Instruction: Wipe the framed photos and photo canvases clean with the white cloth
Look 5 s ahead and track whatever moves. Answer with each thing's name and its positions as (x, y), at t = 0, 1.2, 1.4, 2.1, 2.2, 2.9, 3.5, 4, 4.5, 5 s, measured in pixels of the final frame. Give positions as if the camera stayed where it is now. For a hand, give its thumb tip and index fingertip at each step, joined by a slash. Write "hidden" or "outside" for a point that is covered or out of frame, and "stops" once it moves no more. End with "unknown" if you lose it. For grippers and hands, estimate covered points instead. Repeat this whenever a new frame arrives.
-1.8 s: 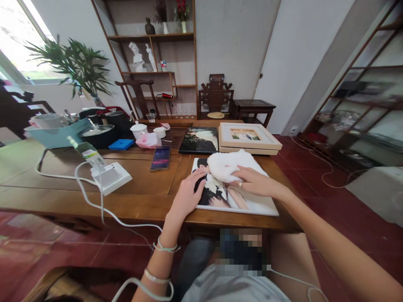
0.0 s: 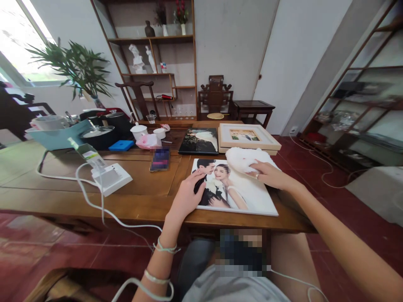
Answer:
white cloth: (251, 162) (245, 161) (245, 163) (243, 177) (240, 166) (243, 184) (235, 173) (234, 166) (234, 182) (228, 163)
right hand: (249, 174)/(245, 175) (244, 174)/(232, 171) (242, 179)/(232, 176) (244, 196)/(232, 195) (241, 182)/(229, 179) (240, 211)/(232, 213) (232, 192)/(224, 191) (228, 183)/(219, 181) (229, 208)/(220, 207) (225, 178)/(216, 177)

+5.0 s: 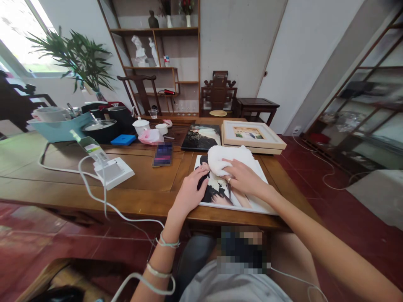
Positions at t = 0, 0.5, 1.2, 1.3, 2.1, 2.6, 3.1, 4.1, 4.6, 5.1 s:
white cloth: (232, 160) (238, 170) (242, 167) (242, 165) (231, 164) (239, 177) (249, 167) (260, 172) (252, 169) (251, 184)
left hand: (208, 179)/(212, 173) (208, 179)/(212, 172) (208, 179)/(212, 172) (208, 180)/(212, 172) (208, 179)/(213, 172) (208, 179)/(213, 173) (208, 177)/(214, 170) (207, 176)/(212, 170) (207, 176)/(211, 170) (203, 175)/(202, 167)
right hand: (229, 176)/(219, 175) (229, 189)/(222, 187) (239, 185)/(229, 183) (239, 183)/(228, 181) (223, 181)/(216, 179) (239, 200)/(229, 203) (243, 184)/(234, 180) (257, 191)/(247, 189) (241, 181)/(232, 176) (254, 210)/(243, 212)

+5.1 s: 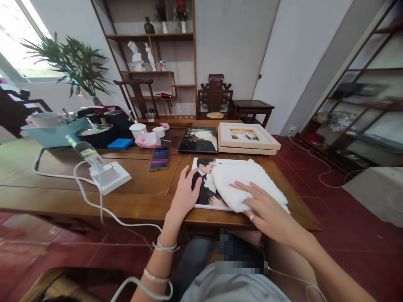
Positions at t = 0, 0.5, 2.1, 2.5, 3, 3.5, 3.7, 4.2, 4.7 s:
white cloth: (247, 185) (255, 185) (308, 164) (264, 187) (261, 184) (259, 179) (253, 168) (249, 166) (264, 200)
white wedding photo canvas: (229, 185) (225, 187) (219, 188) (219, 193) (221, 188) (222, 185) stops
left hand: (200, 178)/(199, 169) (189, 171)/(187, 167) (187, 173)/(187, 172) (195, 174)/(194, 176) (201, 184)/(190, 178) (200, 184)/(195, 174) (202, 184)/(199, 175) (201, 183)/(197, 175) (200, 184)/(197, 171)
right hand: (250, 210)/(239, 213) (237, 215)/(243, 210) (290, 196)/(292, 204) (268, 210)/(254, 210) (256, 202)/(246, 199) (245, 194)/(244, 192) (240, 183)/(238, 181) (238, 178)/(231, 176) (260, 228)/(250, 231)

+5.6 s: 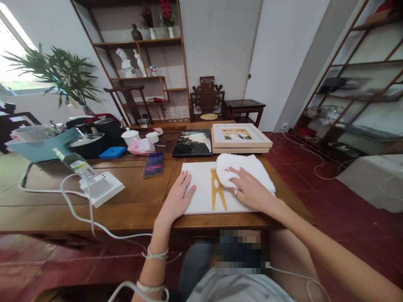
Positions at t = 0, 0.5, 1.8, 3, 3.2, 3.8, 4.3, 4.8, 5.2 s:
white cloth: (244, 172) (248, 182) (225, 165) (219, 169) (218, 191) (219, 173) (219, 199) (252, 175) (249, 179)
left hand: (195, 186)/(194, 176) (195, 187)/(193, 176) (195, 188)/(194, 176) (190, 183)/(193, 175) (190, 183)/(194, 175) (190, 183)/(193, 174) (188, 179)/(190, 173) (193, 185)/(194, 175) (193, 185)/(194, 176)
right hand: (235, 189)/(226, 186) (235, 198)/(230, 197) (211, 178)/(208, 175) (204, 186)/(202, 183) (205, 218)/(202, 213) (200, 190)/(200, 186) (213, 233)/(205, 234) (244, 190)/(240, 190) (240, 197)/(230, 193)

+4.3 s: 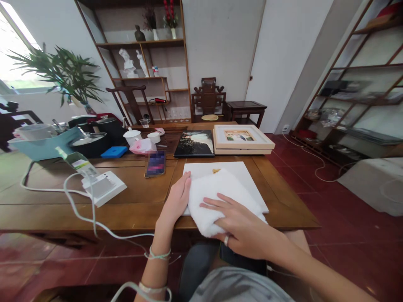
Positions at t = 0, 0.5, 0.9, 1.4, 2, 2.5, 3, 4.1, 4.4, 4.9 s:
white cloth: (222, 200) (256, 176) (252, 181) (257, 192) (243, 166) (257, 202) (232, 166) (216, 168) (196, 168) (222, 166)
left hand: (191, 179)/(193, 174) (195, 186)/(196, 176) (196, 186)/(197, 177) (196, 186)/(197, 178) (196, 186)/(197, 178) (196, 186)/(197, 178) (196, 186)/(196, 178) (195, 186)/(198, 178) (196, 186)/(202, 178) (195, 186)/(197, 178)
right hand: (217, 235)/(208, 235) (247, 191)/(243, 191) (243, 198)/(232, 194) (252, 215)/(238, 213) (236, 179)/(227, 177) (254, 229)/(246, 228) (212, 167)/(217, 173) (196, 161)/(203, 164) (176, 166)/(183, 167) (206, 170)/(210, 171)

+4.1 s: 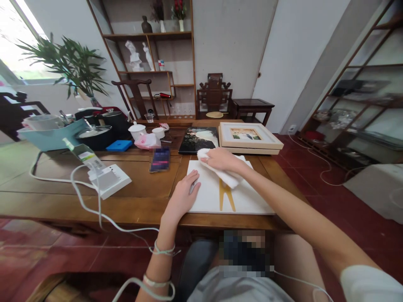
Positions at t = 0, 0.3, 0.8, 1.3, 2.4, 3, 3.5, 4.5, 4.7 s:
white cloth: (222, 166) (201, 165) (228, 165) (221, 183) (234, 197) (227, 168) (235, 200) (233, 179) (238, 205)
left hand: (200, 183)/(203, 175) (201, 183)/(207, 176) (200, 183)/(202, 175) (197, 178)/(196, 165) (199, 180)/(202, 175) stops
right hand: (202, 158)/(209, 161) (182, 162)/(188, 163) (212, 168)/(216, 169) (214, 207)/(209, 206) (219, 227)/(215, 220) (214, 182)/(210, 179) (218, 230)/(213, 225) (222, 200)/(215, 199) (230, 238)/(220, 237)

